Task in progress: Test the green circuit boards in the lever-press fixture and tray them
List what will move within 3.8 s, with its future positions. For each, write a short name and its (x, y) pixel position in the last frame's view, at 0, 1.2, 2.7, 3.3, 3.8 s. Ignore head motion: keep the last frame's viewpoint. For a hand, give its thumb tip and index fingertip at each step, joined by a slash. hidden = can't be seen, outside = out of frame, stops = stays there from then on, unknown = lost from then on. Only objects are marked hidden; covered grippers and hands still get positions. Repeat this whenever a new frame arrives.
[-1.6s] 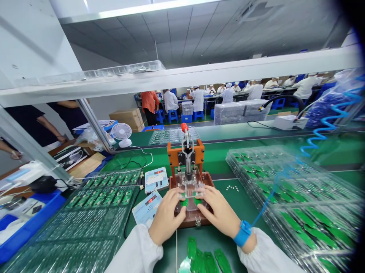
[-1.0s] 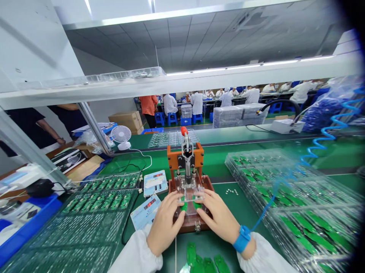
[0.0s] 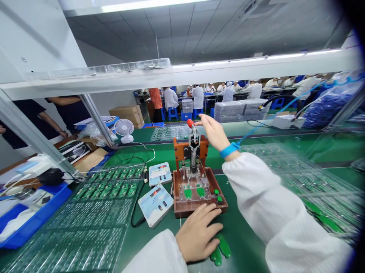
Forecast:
red-handled press lever: (190, 123) (198, 162) stops
left hand: (220, 244)/(223, 229) (221, 240)/(223, 231) (165, 208)/(163, 176) (160, 212)/(159, 179) (160, 212)/(160, 178)
right hand: (199, 116)/(196, 117) (201, 178)/(195, 167) stops

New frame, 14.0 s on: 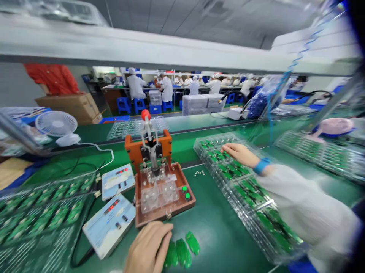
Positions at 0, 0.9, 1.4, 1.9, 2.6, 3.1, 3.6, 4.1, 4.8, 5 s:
red-handled press lever: (145, 115) (145, 115) (145, 115) (145, 115) (145, 115) (145, 115) (145, 146) (153, 167) (155, 168) (155, 170)
green circuit board: hidden (164, 246) (160, 251) (153, 201) stops
green circuit board: (193, 243) (193, 245) (193, 245) (169, 195) stops
left hand: (168, 236)/(172, 229) (162, 257)/(166, 246) (156, 258)/(160, 248) (152, 204)/(153, 200) (149, 209)/(150, 210) (186, 245)/(190, 229) (187, 242)/(189, 231) (189, 240)/(189, 230) (189, 237)/(189, 231) (190, 240)/(187, 237)
right hand: (220, 149)/(221, 155) (197, 261)/(189, 243) (194, 255)/(188, 242) (168, 201)/(163, 192) (174, 188)/(170, 184) (155, 114)/(154, 115) (150, 145)/(126, 117) (162, 188)/(142, 181) (163, 187)/(147, 178) (166, 184)/(148, 179)

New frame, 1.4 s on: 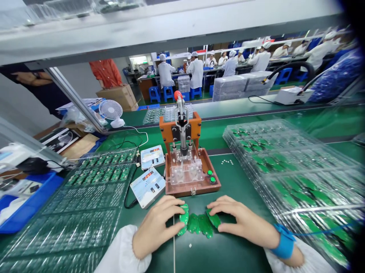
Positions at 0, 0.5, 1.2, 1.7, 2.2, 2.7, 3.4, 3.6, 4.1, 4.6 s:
red-handled press lever: (178, 96) (178, 96) (178, 96) (178, 96) (179, 116) (183, 142) (184, 143) stops
green circuit board: (184, 214) (180, 175) stops
green circuit board: (214, 219) (194, 174) stops
left hand: (181, 218)/(184, 211) (178, 178)/(180, 174) (176, 180)/(177, 181) (207, 217)/(212, 206) (208, 215)/(211, 207) (210, 214)/(211, 207) (211, 212)/(211, 207) (212, 215)/(209, 212) (158, 168)/(160, 164) (159, 189)/(156, 161)
right hand: (215, 227)/(209, 215) (192, 178)/(189, 170) (200, 168)/(196, 164) (186, 92)/(184, 94) (183, 114)/(163, 86) (190, 162)/(174, 150) (191, 162)/(178, 149) (194, 160)/(179, 149) (195, 156)/(180, 149) (193, 157)/(181, 148)

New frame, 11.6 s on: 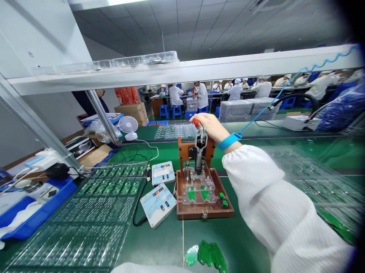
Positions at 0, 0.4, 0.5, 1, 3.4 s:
right hand: (194, 115)/(190, 123) (219, 140)/(219, 137) (220, 161)/(219, 161) (205, 189)/(202, 187) (257, 147)/(259, 145)

